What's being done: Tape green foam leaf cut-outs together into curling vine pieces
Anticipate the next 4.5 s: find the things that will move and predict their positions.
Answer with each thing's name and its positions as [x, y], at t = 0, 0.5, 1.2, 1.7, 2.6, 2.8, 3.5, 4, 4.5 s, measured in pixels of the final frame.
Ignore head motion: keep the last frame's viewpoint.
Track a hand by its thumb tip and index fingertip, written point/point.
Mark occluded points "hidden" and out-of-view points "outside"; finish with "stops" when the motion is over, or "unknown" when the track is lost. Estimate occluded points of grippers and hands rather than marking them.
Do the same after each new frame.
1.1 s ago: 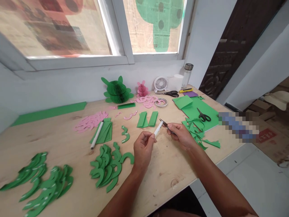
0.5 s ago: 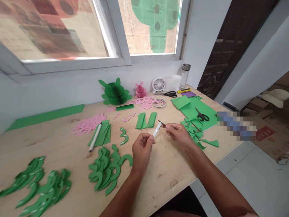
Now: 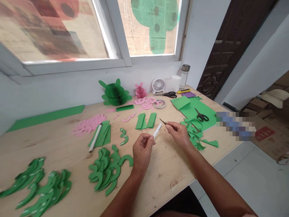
thin white tape roll: [157, 131] [155, 143] stops
small black thread snips: [165, 124] [166, 126] [156, 136] [155, 139] [153, 139] [156, 136] [159, 134] hidden hidden
small piece of tape: hidden hidden [149, 132] hidden hidden [143, 132] [149, 135] [154, 135] [155, 135]
left hand: [153, 138]/[152, 140] [159, 143]/[160, 141] [147, 137]/[150, 132] [148, 137]/[150, 135] [143, 134]/[144, 135] [142, 133]/[143, 134] [149, 135]/[149, 136] [154, 136]/[154, 137] [155, 137]/[157, 137]
right hand: [166, 126]/[164, 126] [165, 129]/[164, 122] [156, 139]/[155, 132] [155, 143]/[152, 136] [155, 143]/[152, 136] [157, 140]/[156, 134] [160, 135]/[158, 132] [157, 139]/[156, 139] [158, 138]/[158, 140]

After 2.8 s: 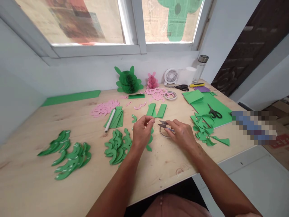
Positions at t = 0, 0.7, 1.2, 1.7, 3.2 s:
green foam curling vine piece: [149, 143] [149, 143] [149, 143] [149, 143] [148, 137]
small piece of tape: [154, 119] [160, 123] [165, 124] [166, 124] hidden
left hand: [154, 120]/[154, 122] [161, 122]/[161, 124] [166, 124]/[165, 126] [167, 126]/[168, 126] [145, 134]/[144, 138]
right hand: [167, 129]/[166, 124] [170, 125]/[168, 122] [167, 128]/[166, 128] stops

